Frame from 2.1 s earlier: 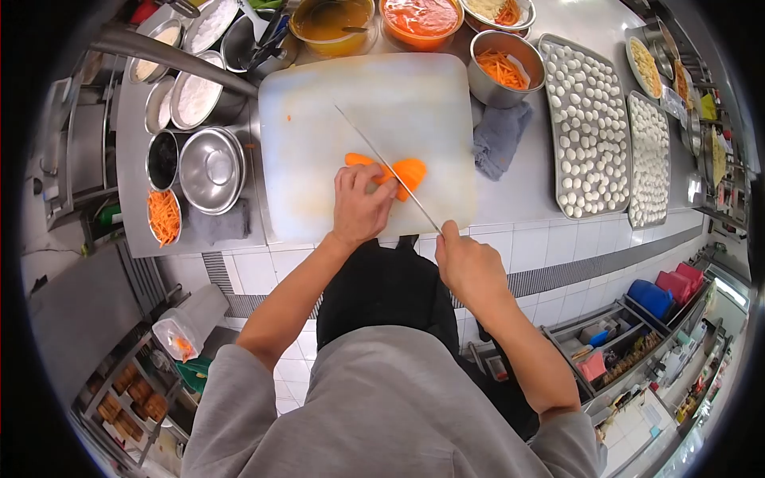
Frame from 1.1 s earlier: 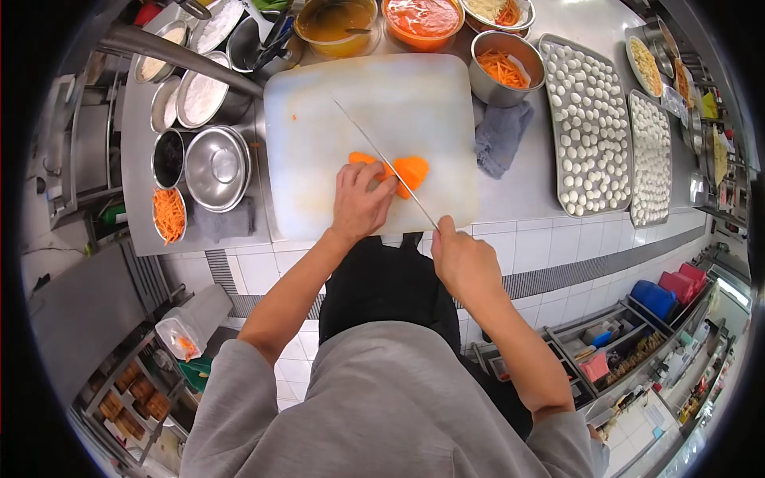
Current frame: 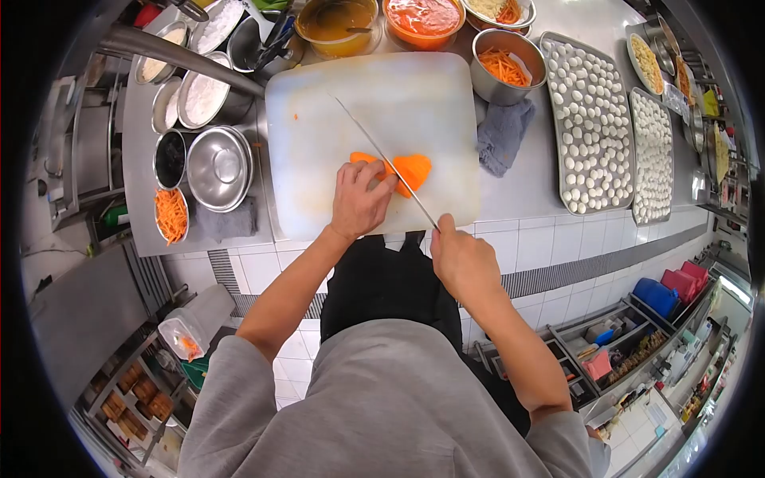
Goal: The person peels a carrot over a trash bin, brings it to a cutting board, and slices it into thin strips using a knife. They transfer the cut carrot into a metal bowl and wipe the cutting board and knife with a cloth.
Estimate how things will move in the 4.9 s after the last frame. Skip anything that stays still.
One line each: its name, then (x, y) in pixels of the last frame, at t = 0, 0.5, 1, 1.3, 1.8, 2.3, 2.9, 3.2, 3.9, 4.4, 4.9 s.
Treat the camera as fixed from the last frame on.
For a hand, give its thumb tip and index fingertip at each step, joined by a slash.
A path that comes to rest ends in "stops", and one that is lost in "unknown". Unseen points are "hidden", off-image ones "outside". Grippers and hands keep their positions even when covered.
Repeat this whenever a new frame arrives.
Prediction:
long kitchen knife with orange handle: (402, 180) (391, 164) (395, 173) (405, 189) (391, 167) (391, 168) (383, 163) (390, 160) (386, 166) stops
left hand: (387, 184)/(394, 174) (385, 185)/(396, 175) (383, 184)/(392, 174) (380, 185)/(391, 174) (380, 186)/(391, 174) (380, 185)/(386, 175) (380, 185)/(389, 174) (378, 181)/(382, 171) (375, 184)/(385, 173) stops
right hand: (435, 232)/(448, 232) (417, 210)/(430, 213) (427, 223)/(438, 225) (441, 244)/(449, 246) (418, 213)/(429, 216) (420, 216)/(431, 218) (405, 205)/(418, 207) (415, 200)/(426, 199) (408, 211)/(422, 214) (418, 225)/(430, 227) (408, 215)/(422, 219)

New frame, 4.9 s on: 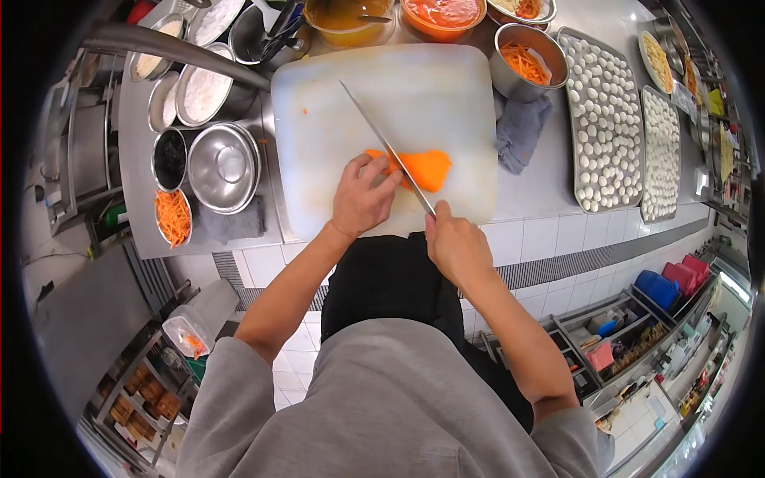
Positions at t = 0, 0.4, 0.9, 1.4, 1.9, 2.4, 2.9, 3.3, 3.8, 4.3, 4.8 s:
long kitchen knife with orange handle: (404, 168) (402, 168) (399, 165) (397, 159) (399, 172) (384, 154) (393, 170) (394, 171) (383, 154) (400, 185) (397, 177)
left hand: (386, 182)/(399, 168) (387, 182)/(399, 170) (386, 181)/(398, 169) (383, 178)/(393, 167) (381, 180)/(392, 167) (382, 174)/(389, 164) (376, 176)/(385, 166) stops
right hand: (428, 216)/(442, 219) (427, 212)/(442, 214) (424, 214)/(438, 216) (425, 204)/(438, 205) (432, 221)/(446, 221) (415, 195)/(427, 197) (428, 219)/(441, 222) (429, 220)/(441, 222) (412, 196)/(425, 196) (435, 237)/(449, 239) (429, 226)/(442, 229)

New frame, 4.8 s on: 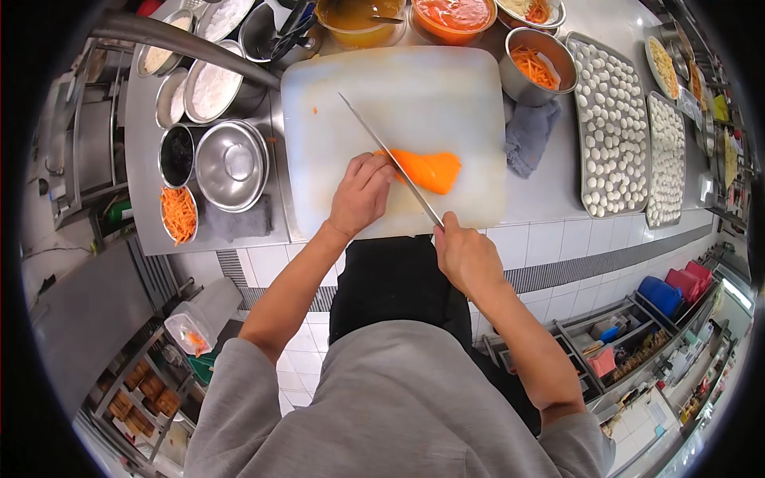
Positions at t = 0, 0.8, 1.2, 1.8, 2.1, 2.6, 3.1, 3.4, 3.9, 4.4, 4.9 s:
long kitchen knife with orange handle: (406, 178) (398, 168) (404, 187) (409, 196) (402, 183) (396, 169) (404, 188) (389, 169) (398, 179) (395, 180) (387, 166)
left hand: (383, 175)/(392, 165) (383, 170)/(387, 160) (378, 173)/(384, 163) (380, 175)/(386, 163) (379, 174)/(385, 161) (377, 172)/(383, 162) (375, 173)/(383, 164) (374, 173)/(383, 163) (374, 172)/(381, 164) (374, 171)/(381, 163) (374, 164)/(373, 154)
right hand: (438, 228)/(451, 232) (422, 205)/(435, 201) (442, 238)/(456, 242) (451, 250)/(464, 258) (437, 232)/(452, 236) (426, 207)/(440, 210) (438, 237)/(453, 241) (421, 215)/(435, 219) (431, 219)/(445, 222) (429, 223)/(442, 227) (416, 206)/(430, 205)

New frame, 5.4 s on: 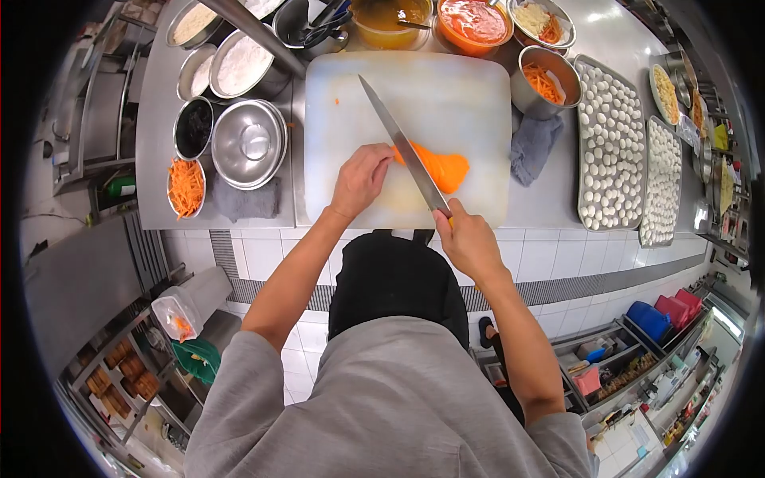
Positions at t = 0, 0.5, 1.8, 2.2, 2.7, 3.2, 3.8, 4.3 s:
long kitchen knife with orange handle: (415, 165) (413, 164) (436, 149) (470, 128) (457, 130) stops
peeled carrot: (439, 168) (439, 168) (439, 168) (439, 168) (423, 173) (412, 183) (412, 183) (430, 174)
small carrot end piece: (396, 154) (396, 156) (389, 144) (383, 143) (368, 146) (136, 374) hidden hidden
left hand: (388, 157)/(391, 150) (388, 154)/(390, 148) (387, 147)/(383, 133) (384, 148)/(384, 137) (375, 153)/(374, 140) (140, 367)/(130, 373) (360, 182)/(350, 162) (419, 158)/(408, 126)
right hand: (438, 211)/(447, 214) (433, 208)/(441, 210) (456, 202)/(467, 203) (494, 172)/(508, 162) (388, 132)/(388, 121) (388, 137)/(382, 122) (386, 135)/(387, 131) (477, 169)/(466, 146)

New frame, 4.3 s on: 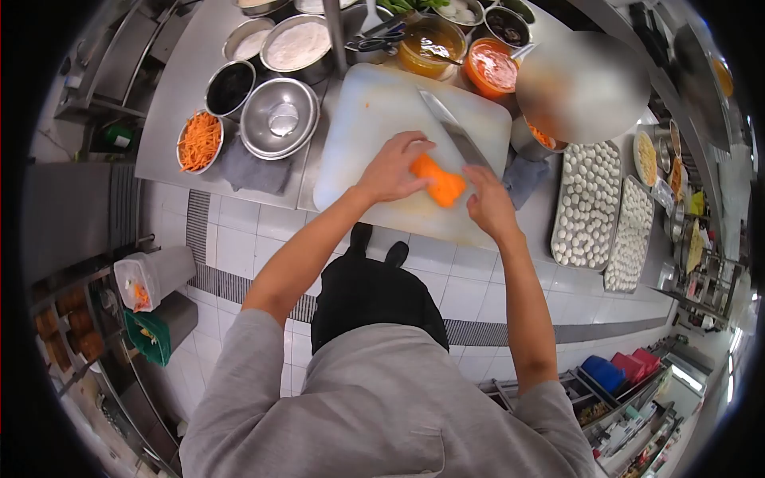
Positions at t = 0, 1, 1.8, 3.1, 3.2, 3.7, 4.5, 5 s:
long kitchen knife with orange handle: (467, 149) (467, 149) (467, 149) (467, 149) (467, 149) (467, 149) (486, 164) (466, 167)
peeled carrot: (439, 180) (446, 191) (443, 194) (444, 197) (445, 198) (446, 196) (441, 192) (437, 183)
left hand: (428, 168)/(427, 139) (443, 206)/(460, 174) (443, 202)/(453, 178) (439, 202)/(453, 184) (438, 204)/(455, 186) (436, 204)/(454, 181) (429, 207)/(452, 188) (427, 199)/(450, 193)
right hand: (473, 189)/(467, 168) (453, 202)/(460, 182) (448, 202)/(455, 182) (448, 203)/(460, 183) (447, 203)/(460, 182) (452, 206)/(461, 186) (489, 204)/(500, 180) (466, 206)/(475, 209)

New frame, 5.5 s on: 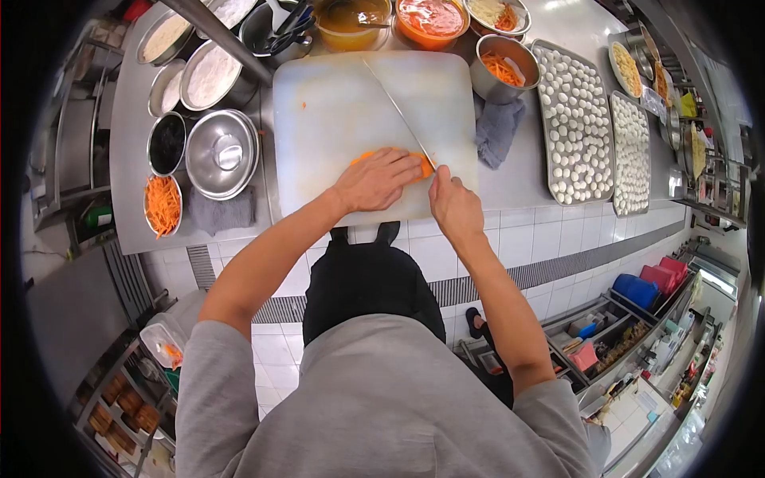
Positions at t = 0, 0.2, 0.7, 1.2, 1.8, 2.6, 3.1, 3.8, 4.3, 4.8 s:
long kitchen knife with orange handle: (414, 136) (418, 140) (417, 140) (413, 136) (408, 137) (405, 136) (402, 137) (400, 138) (397, 136) (397, 143)
left hand: (398, 180)/(420, 167) (398, 182)/(420, 167) (399, 182)/(420, 167) (399, 178)/(415, 167) (397, 179)/(415, 168) (381, 180)/(396, 173) (381, 181)/(397, 171) (382, 177)/(391, 170) stops
right hand: (435, 179)/(444, 179) (438, 187)/(448, 187) (436, 186)/(446, 183) (434, 179)/(443, 176) (428, 180)/(438, 175) (424, 182)/(436, 178) (420, 187)/(430, 184) (417, 179)/(426, 178) (412, 186)/(423, 184) (411, 188)/(422, 184)

